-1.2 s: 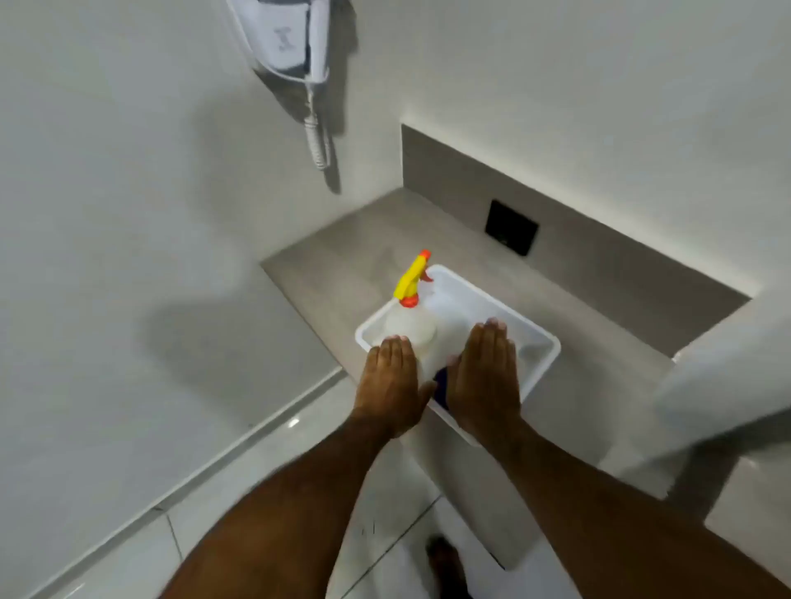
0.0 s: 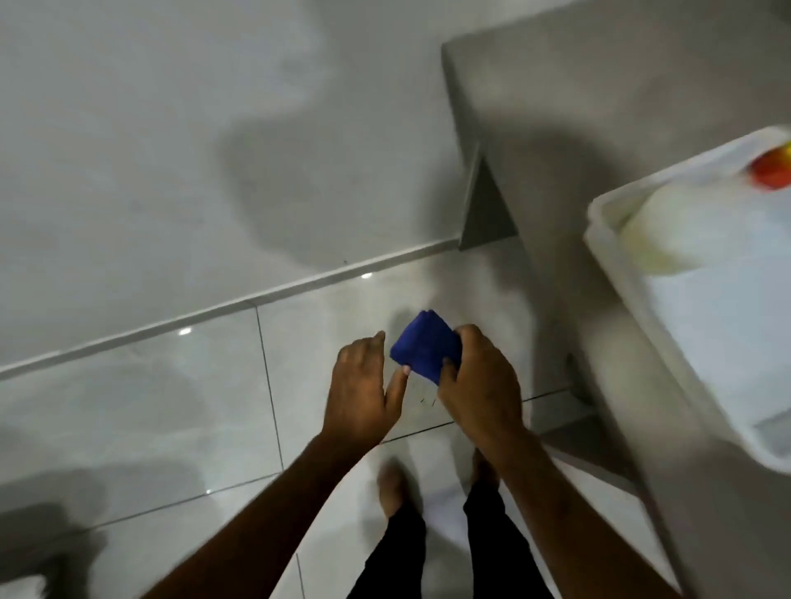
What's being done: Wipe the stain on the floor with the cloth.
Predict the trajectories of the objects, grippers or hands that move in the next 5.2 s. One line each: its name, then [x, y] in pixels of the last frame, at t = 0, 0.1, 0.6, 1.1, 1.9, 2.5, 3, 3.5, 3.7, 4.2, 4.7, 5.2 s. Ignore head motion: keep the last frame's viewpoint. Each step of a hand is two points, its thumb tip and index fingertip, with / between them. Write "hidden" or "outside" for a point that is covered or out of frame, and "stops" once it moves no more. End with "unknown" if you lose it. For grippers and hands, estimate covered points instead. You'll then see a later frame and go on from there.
folded blue cloth: [428, 346] [425, 366] [446, 414] [459, 377] [382, 421] [389, 406] [393, 392] [440, 357] [391, 390] [392, 410] [409, 418] [397, 438]
left hand: [403, 365]/[381, 339] [392, 394]/[364, 365] [389, 442]/[372, 406] [394, 434]/[359, 397] [378, 443]/[353, 398] [385, 433]/[355, 384] [386, 433]/[356, 386] [386, 431]/[357, 385] [386, 431]/[356, 385] [386, 431]/[357, 385] [382, 433]/[355, 385] [378, 443]/[349, 400]
right hand: [440, 363]/[450, 337] [437, 380]/[440, 360] [452, 415]/[454, 402] [453, 379]/[471, 370] [384, 430]/[375, 407] [391, 413]/[385, 391] [385, 397]/[392, 378] [433, 358]/[450, 352] [392, 395]/[385, 374] [397, 413]/[380, 400] [413, 420]/[396, 407] [403, 446]/[389, 426]

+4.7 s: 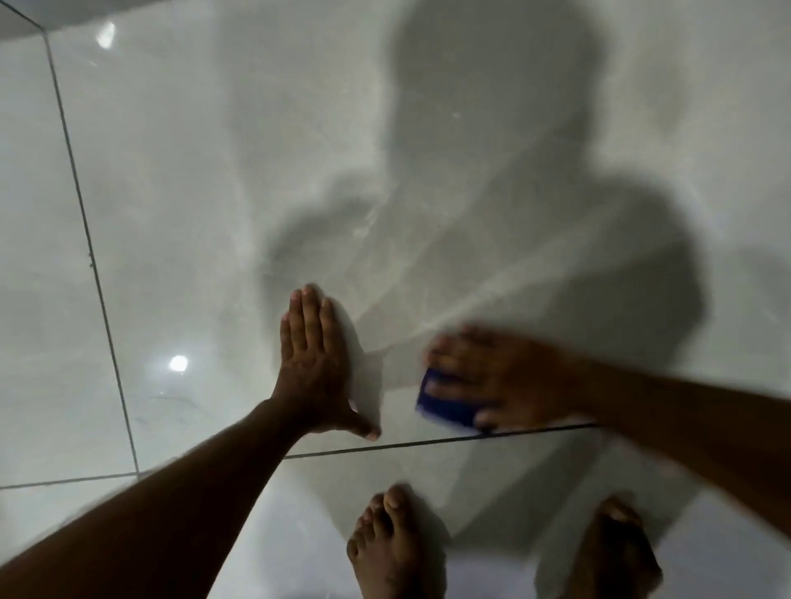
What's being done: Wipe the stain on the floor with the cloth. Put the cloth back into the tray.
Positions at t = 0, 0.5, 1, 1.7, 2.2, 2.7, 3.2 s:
folded blue cloth: [459, 394] [423, 436] [416, 368] [457, 413] [394, 524] hidden hidden
left hand: [388, 439]/[324, 297] [373, 463]/[307, 332] [361, 461]/[311, 328] [362, 459]/[308, 329] [309, 523]/[216, 487] unknown
right hand: [472, 408]/[431, 369] [436, 465]/[406, 412] [410, 396]/[413, 336] [427, 419]/[482, 412] [401, 579]/[397, 557] unknown

